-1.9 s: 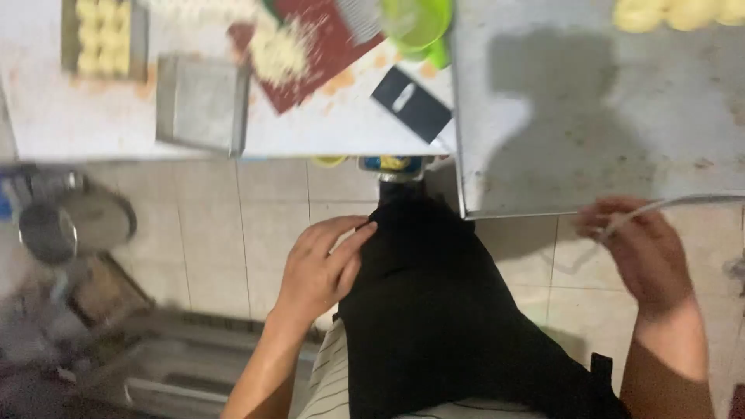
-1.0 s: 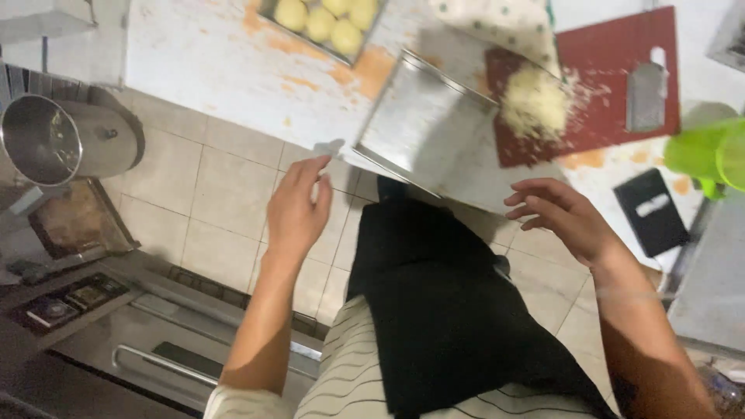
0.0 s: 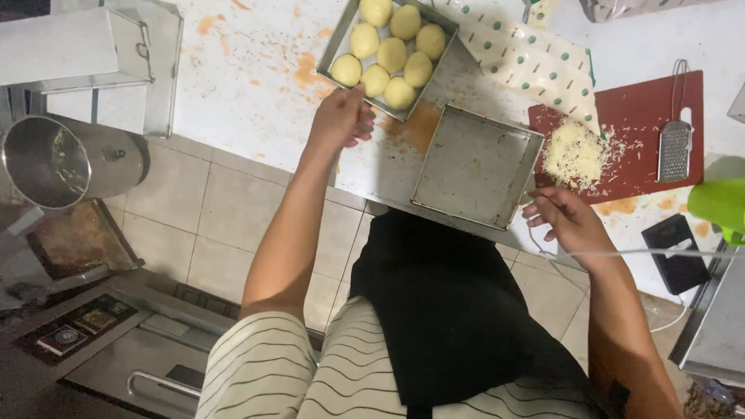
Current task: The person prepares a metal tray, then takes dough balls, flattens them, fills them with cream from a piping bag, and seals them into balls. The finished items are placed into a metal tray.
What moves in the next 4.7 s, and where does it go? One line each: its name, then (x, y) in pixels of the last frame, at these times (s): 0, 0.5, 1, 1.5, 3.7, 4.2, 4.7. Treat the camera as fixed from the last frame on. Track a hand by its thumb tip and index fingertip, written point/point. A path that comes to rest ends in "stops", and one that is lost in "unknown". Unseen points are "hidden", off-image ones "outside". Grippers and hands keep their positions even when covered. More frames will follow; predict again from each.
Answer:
square metal tray with nine dough balls: (388, 51) (371, 54) (342, 35) (370, 38) stops
left hand: (360, 87)/(368, 108) (339, 92)/(345, 102) (309, 73)/(316, 99) (515, 234)/(559, 211) (456, 231)/(466, 201) (444, 212)/(476, 181) (459, 215)/(473, 182)
right hand: (538, 201)/(535, 194) (551, 213)/(544, 202) (612, 277)/(603, 262) (596, 268)/(583, 232) unknown

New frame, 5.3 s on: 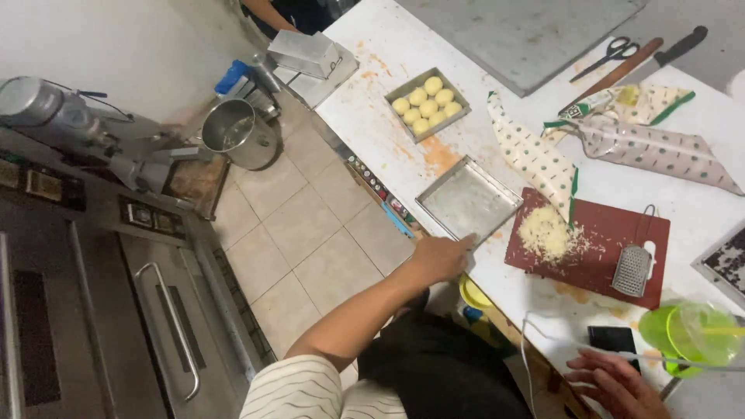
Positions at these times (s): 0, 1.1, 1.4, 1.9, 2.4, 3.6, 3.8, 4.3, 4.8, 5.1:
left hand: (463, 256)/(477, 231) (427, 198)/(436, 186) (425, 189)/(431, 178) (430, 189)/(429, 179) (428, 191)/(425, 188) (429, 192)/(428, 194) stops
right hand: (599, 368)/(583, 351) (527, 302)/(524, 293) (487, 262)/(495, 260) (479, 247)/(479, 264) (480, 248)/(477, 264) (475, 244)/(475, 261) (475, 245)/(476, 262) (476, 244)/(476, 259) stops

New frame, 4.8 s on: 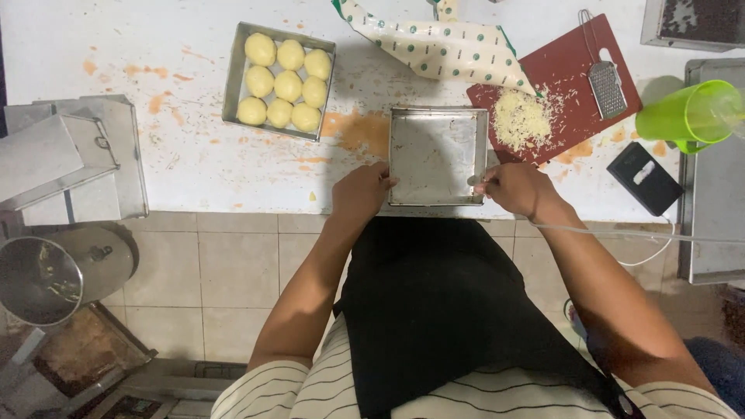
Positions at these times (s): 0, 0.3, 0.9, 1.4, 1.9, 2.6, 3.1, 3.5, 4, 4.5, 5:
empty square metal tray: (438, 156) (438, 156) (425, 158) (413, 153) (433, 155) (439, 154) stops
left hand: (392, 179)/(386, 179) (392, 179)/(387, 177) (377, 179)/(369, 179) (359, 170)/(351, 176) (380, 183)/(375, 182) (384, 182)/(384, 177) (387, 174)/(385, 172) (393, 172)/(391, 167) (392, 177)/(391, 175) (330, 125)/(334, 132) (255, 83)/(260, 70)
right hand: (481, 185)/(487, 195) (484, 186)/(486, 194) (459, 187)/(468, 177) (462, 184)/(466, 178) (476, 187)/(480, 192) (479, 182)/(498, 193) (480, 183)/(497, 194) (480, 184)/(498, 192) (479, 184)/(497, 182) (477, 184)/(491, 194) (480, 186)/(491, 197)

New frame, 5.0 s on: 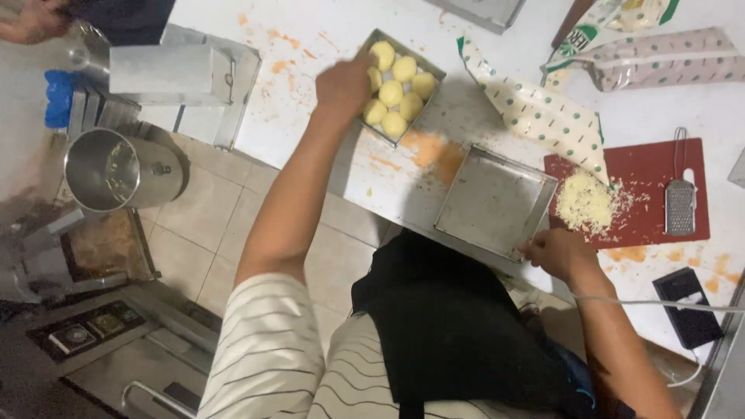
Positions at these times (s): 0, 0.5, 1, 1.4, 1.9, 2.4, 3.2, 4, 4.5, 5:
left hand: (363, 82)/(371, 74) (435, 196)/(423, 196) (456, 203)/(435, 213) (455, 192)/(443, 195) (431, 200)/(437, 199) (441, 195)/(440, 187) (435, 206)/(430, 207) (430, 206)/(424, 206) (436, 206)/(427, 211) (421, 200)/(418, 208)
right hand: (520, 247)/(527, 262) (527, 247)/(525, 260) (523, 246)/(524, 258) (519, 243)/(532, 258) (510, 236)/(527, 241) (511, 237)/(529, 245) (515, 233)/(528, 226) (521, 239)/(530, 240) (515, 239)/(519, 242) (526, 239)/(527, 250)

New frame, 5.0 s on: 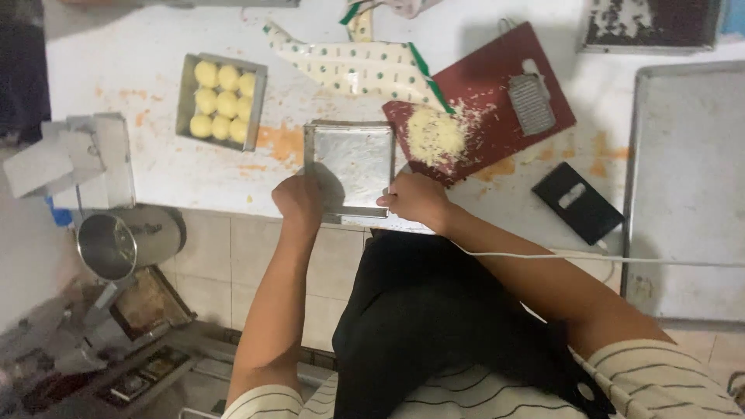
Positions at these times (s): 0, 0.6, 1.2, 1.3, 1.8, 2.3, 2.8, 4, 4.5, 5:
empty square metal tray: (349, 170) (350, 168) (366, 173) (368, 173) (371, 175) (370, 172) (365, 171) (353, 171) (345, 168) (345, 168)
left hand: (305, 191)/(306, 199) (310, 191)/(313, 204) (316, 195)/(319, 202) (316, 199)/(321, 202) (321, 203)/(321, 210) (324, 203)/(323, 210) (322, 202)/(323, 212) (305, 192)/(307, 202) (252, 190)/(268, 187) (272, 141)/(287, 134)
right hand: (380, 199)/(394, 207) (378, 199)/(392, 208) (389, 202)/(404, 216) (389, 204)/(404, 217) (391, 205)/(406, 217) (387, 204)/(404, 217) (384, 201)/(397, 214) (387, 203)/(401, 207) (351, 38)/(351, 18) (532, 209)/(534, 199)

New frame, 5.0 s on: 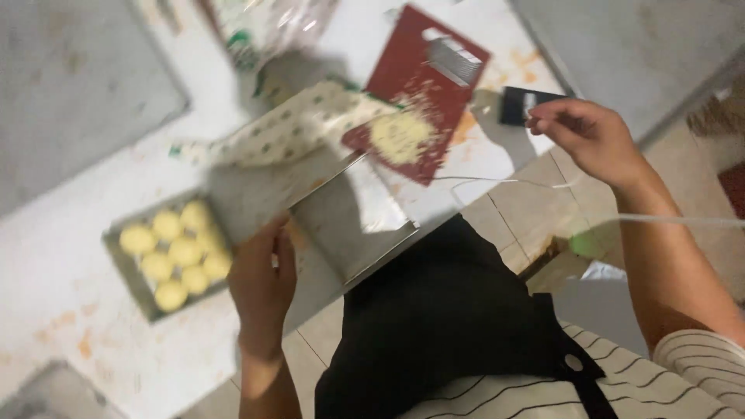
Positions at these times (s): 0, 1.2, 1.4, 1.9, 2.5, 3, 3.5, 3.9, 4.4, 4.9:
yellow dough ball: hidden outside outside outside (616, 31) (492, 108) (413, 150) (341, 202) (346, 226) (340, 227)
left hand: (282, 238)/(288, 221) (479, 171)/(462, 167) (480, 179)/(463, 176) (501, 173)/(484, 170) (612, 44)/(571, 15) (483, 116)/(456, 112) (398, 163)/(369, 136) (314, 204)/(323, 174) (345, 235)/(327, 192) (304, 239)/(288, 201)
right hand: (539, 124)/(531, 117) outside outside outside (636, 7)/(598, 7) (515, 83)/(495, 54) (427, 132)/(407, 122) (354, 213)/(330, 177) (354, 213)/(335, 206) (354, 215)/(335, 203)

